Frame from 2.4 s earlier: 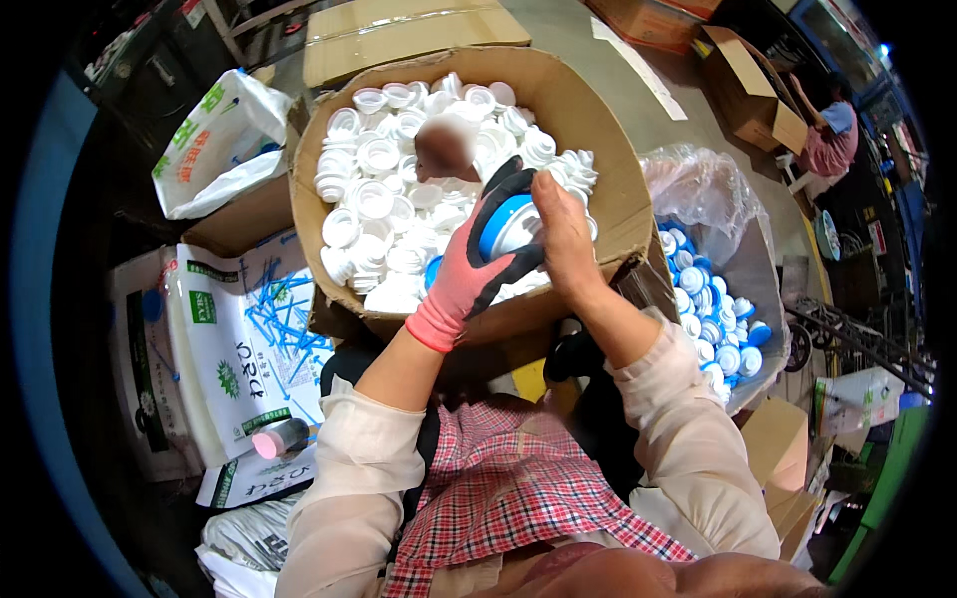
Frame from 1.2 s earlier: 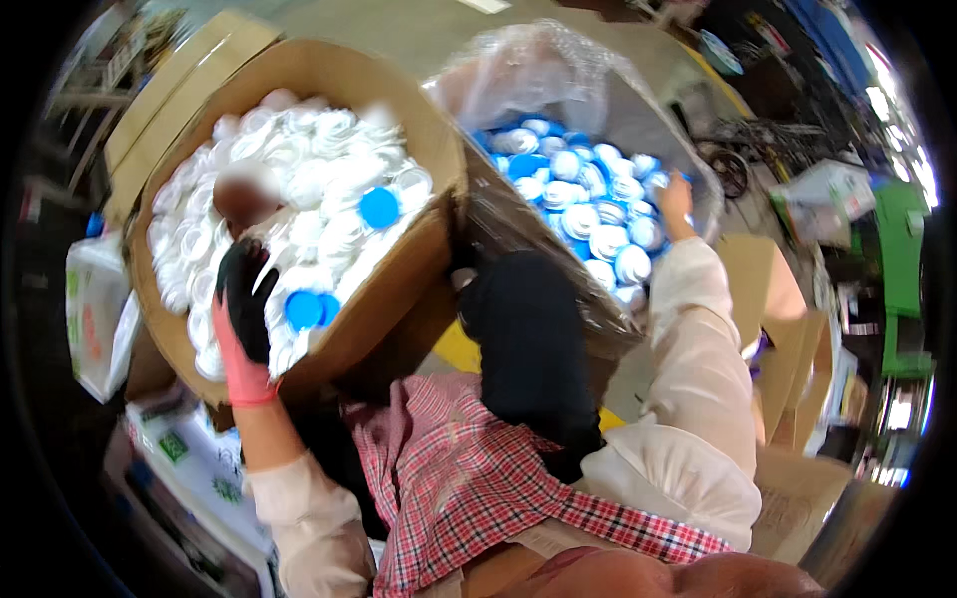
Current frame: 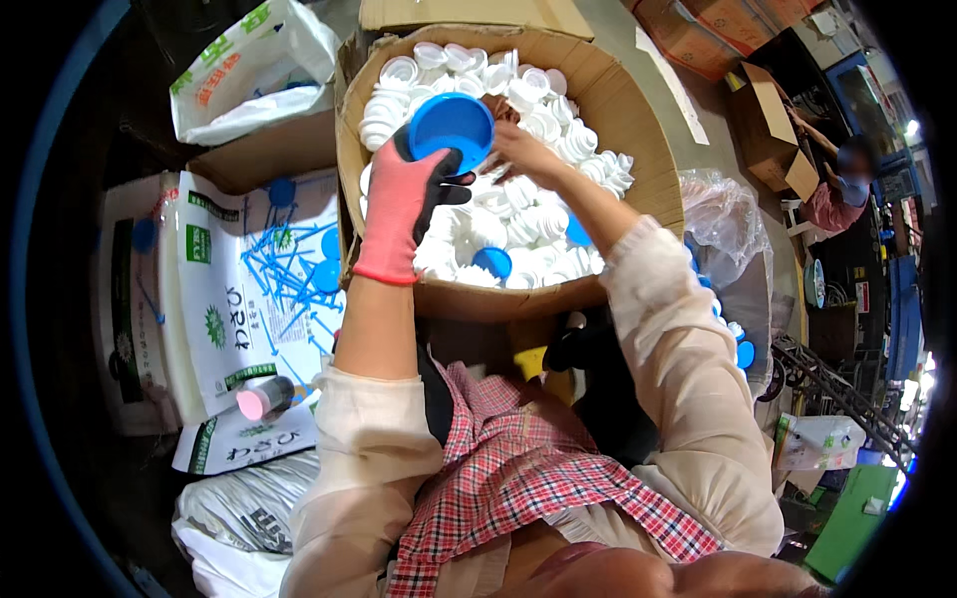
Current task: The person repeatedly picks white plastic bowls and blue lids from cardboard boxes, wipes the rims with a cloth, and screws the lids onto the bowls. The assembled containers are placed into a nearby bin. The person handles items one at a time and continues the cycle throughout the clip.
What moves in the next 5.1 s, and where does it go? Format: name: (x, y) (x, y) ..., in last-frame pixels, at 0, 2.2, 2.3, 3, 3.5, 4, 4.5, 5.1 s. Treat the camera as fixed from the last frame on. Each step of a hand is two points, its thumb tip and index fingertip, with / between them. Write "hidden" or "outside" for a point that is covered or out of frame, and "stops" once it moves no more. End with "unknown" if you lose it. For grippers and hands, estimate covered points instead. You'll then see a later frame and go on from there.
blue plastic lid: (452, 132) (524, 180) (525, 180) (528, 179) (548, 197) (581, 216) (735, 386) hidden
white plastic bowl: hidden (610, 196) (609, 195) (587, 192) (602, 210) (637, 246) (737, 381) hidden
left hand: (451, 153)/(442, 139) (577, 207)/(567, 164) (582, 210)/(568, 166) (583, 218)/(565, 154) (611, 231)/(594, 168) (562, 193)/(582, 165) (553, 185)/(561, 177) (514, 143)/(524, 133)
right hand: (481, 145)/(473, 144) (600, 222)/(621, 165) (596, 222)/(618, 164) (579, 231)/(604, 165) (650, 158)/(595, 173) (646, 254)/(653, 219) (731, 387)/(748, 387) (508, 256)/(511, 248)

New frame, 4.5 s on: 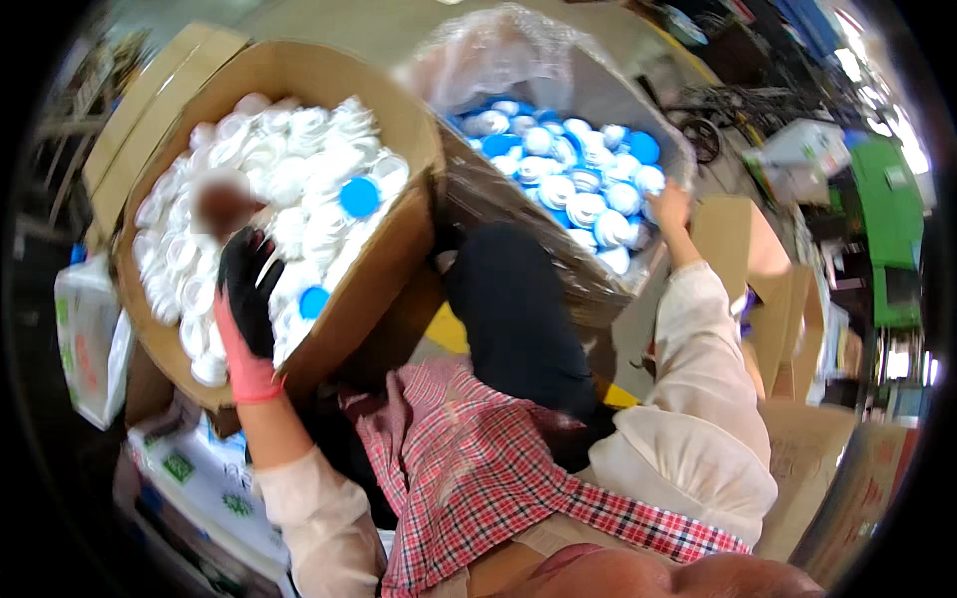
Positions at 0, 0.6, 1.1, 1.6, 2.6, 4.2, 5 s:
blue plastic lid: (314, 302) (314, 302) (309, 267) (270, 188) (243, 215) (160, 280) (166, 300)
left hand: (234, 257)/(246, 230) (174, 277)/(182, 251) (286, 263)/(264, 247) (264, 193)/(257, 169) (271, 218)/(220, 186) (153, 289)/(144, 253) (144, 320)/(150, 268)
right hand: (647, 194)/(666, 179) (315, 291)/(318, 277) (297, 246)/(296, 223) unknown

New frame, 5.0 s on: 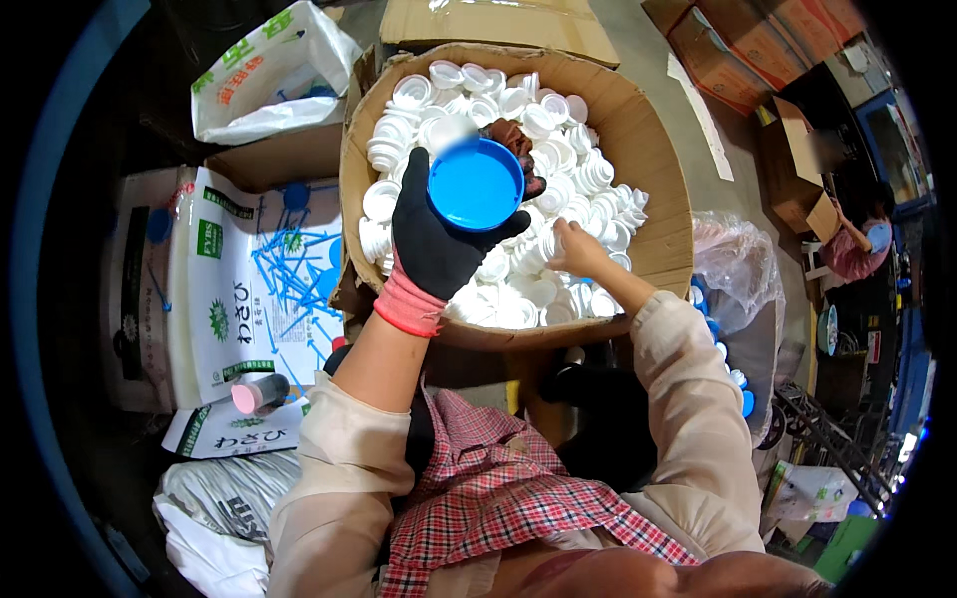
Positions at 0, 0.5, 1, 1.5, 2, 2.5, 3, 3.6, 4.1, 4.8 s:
blue plastic lid: (476, 184) (532, 225) (575, 251) (584, 251) (586, 260) (671, 302) (728, 439) hidden hidden hidden
white plastic bowl: (538, 250) (627, 258) (611, 271) (608, 271) (600, 274) (673, 320) (725, 438) hidden hidden hidden
blue plastic lid: (593, 266) (593, 266) (593, 266) (593, 266) (593, 266) (593, 266) (593, 266) (593, 266) (576, 237) (501, 224)
left hand: (494, 192)/(499, 148) (467, 170)/(560, 172) (589, 270)/(593, 219) (589, 270)/(601, 216) (610, 292)/(608, 225) (578, 235)/(612, 217) (538, 216)/(566, 208) (515, 193)/(533, 182) (486, 186)/(496, 178) (454, 165)/(535, 162)
right hand: (550, 267)/(554, 225) (647, 301)/(640, 211) (591, 310)/(633, 244) (591, 310)/(628, 248) (645, 230)/(603, 247) (672, 332)/(690, 293) (700, 428)/(723, 416) (678, 279)/(687, 255) (577, 243)/(584, 228) (611, 300)/(615, 294)

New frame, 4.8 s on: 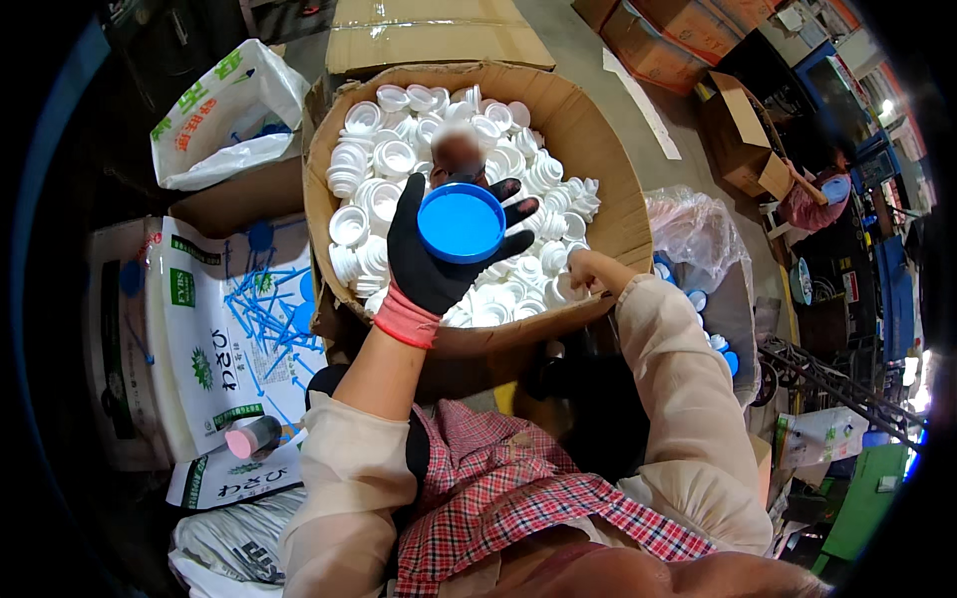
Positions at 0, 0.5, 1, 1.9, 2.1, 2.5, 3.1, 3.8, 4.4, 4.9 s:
blue plastic lid: (461, 223) (526, 246) (540, 225) (541, 228) (558, 236) (560, 238) (586, 260) (646, 265) (733, 393) (745, 389)
white plastic bowl: (568, 284) (566, 236) (558, 303) (590, 247) (565, 246) (563, 248) (573, 264) (601, 268) (715, 395) hidden
left hand: (411, 176)/(484, 163) (487, 197)/(523, 177) (522, 225)/(504, 178) (539, 255)/(528, 198) (553, 264)/(546, 207) (534, 246)/(539, 199) (566, 284)/(558, 221) (575, 254)/(578, 225) (539, 247)/(545, 236) (569, 258)/(563, 250)
right hand: (576, 291)/(579, 285) (576, 231)/(592, 230) (559, 341)/(552, 281) (576, 282)/(605, 216) (551, 281)/(582, 221) (548, 282)/(582, 222) (609, 210)/(572, 229) (626, 255)/(612, 248) (727, 392)/(727, 388) (646, 397)/(662, 383)

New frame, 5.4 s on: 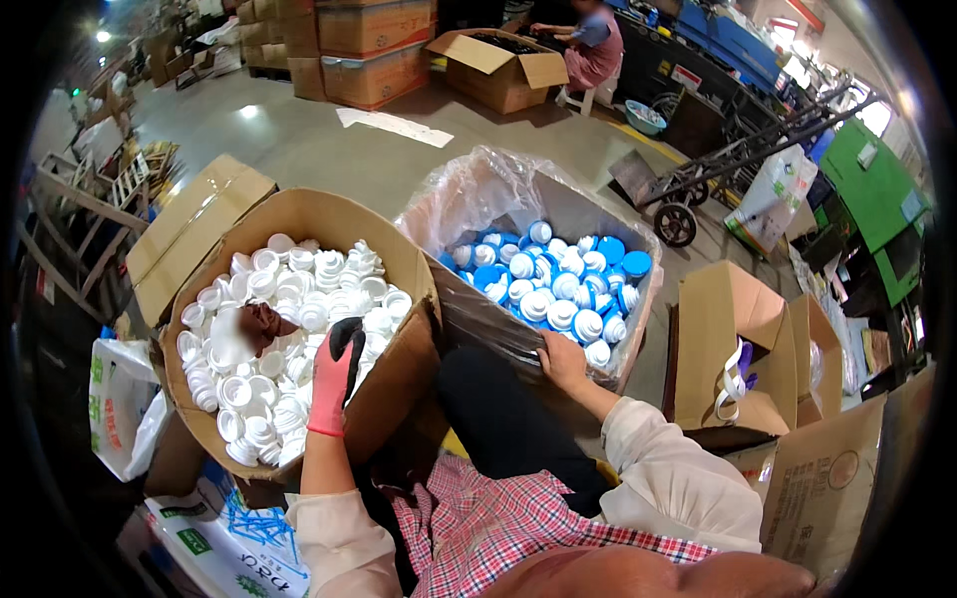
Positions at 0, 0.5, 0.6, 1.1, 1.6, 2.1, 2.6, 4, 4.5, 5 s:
brown cloth: (265, 324) (265, 324) (265, 324) (265, 324) (265, 324) (265, 324) (262, 340) (319, 366) (337, 378) (334, 388)
blue plastic lid: hidden hidden hidden (276, 500) (276, 500) (280, 488) (187, 466) (299, 366) (320, 389) (318, 409)
left hand: (359, 336)/(358, 325) (341, 344)/(338, 329) (337, 346)/(332, 330) (169, 497)/(163, 491) (309, 501)/(282, 481) (284, 478)/(264, 465) (174, 482)/(186, 446) (264, 351)/(309, 339) (296, 353)/(273, 345) (163, 548)/(144, 554)
right hand: (539, 353)/(541, 332) (726, 195)/(744, 176) (806, 155)/(816, 146) (497, 308)/(462, 293) (369, 428)/(345, 405) (300, 350)/(292, 326) (264, 334)/(257, 320) (325, 372)/(305, 364) (344, 371)/(320, 360) (341, 386)/(318, 377)

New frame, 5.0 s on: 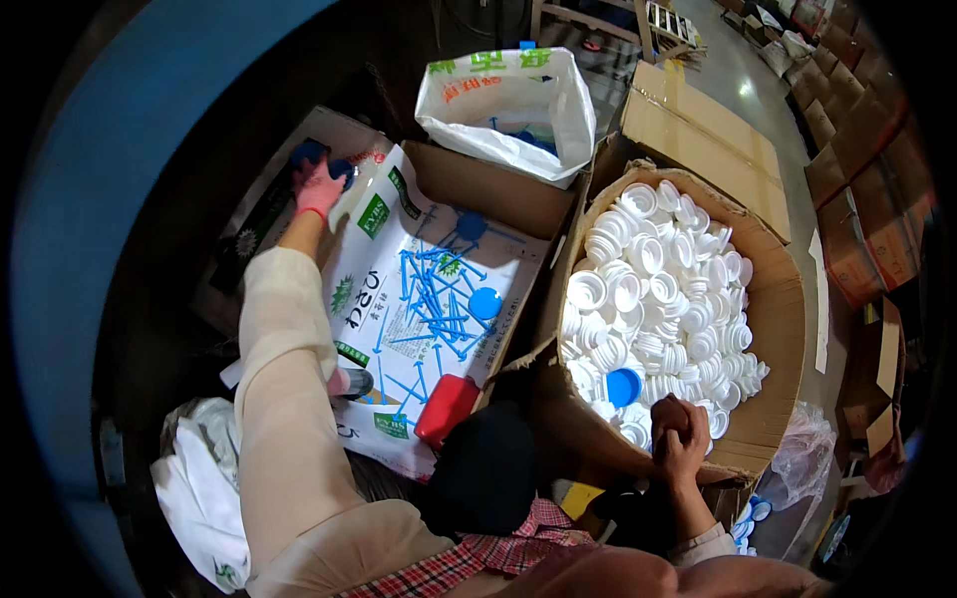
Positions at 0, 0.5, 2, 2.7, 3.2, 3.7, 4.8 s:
brown cloth: (670, 423) (673, 423) (744, 424) (660, 433) (673, 442) (668, 418) (669, 431)
blue plastic lid: (339, 173) (362, 181) (721, 409) (623, 377) stops
blue plastic lid: (484, 303) (484, 303) (484, 303) (484, 303) (485, 300) (652, 368) (627, 385)
left hand: (345, 177)/(322, 151) (369, 193)/(357, 174) (746, 412)/(753, 404) (495, 214)/(484, 206) (489, 310)/(491, 286) (660, 396)/(680, 355) (462, 210)/(451, 197)
right hand: (675, 432)/(678, 403) (677, 433)/(683, 405) (746, 427)/(769, 410) (668, 436)/(674, 412) (675, 452)/(681, 425) (664, 435)/(687, 404) (677, 433)/(684, 412)

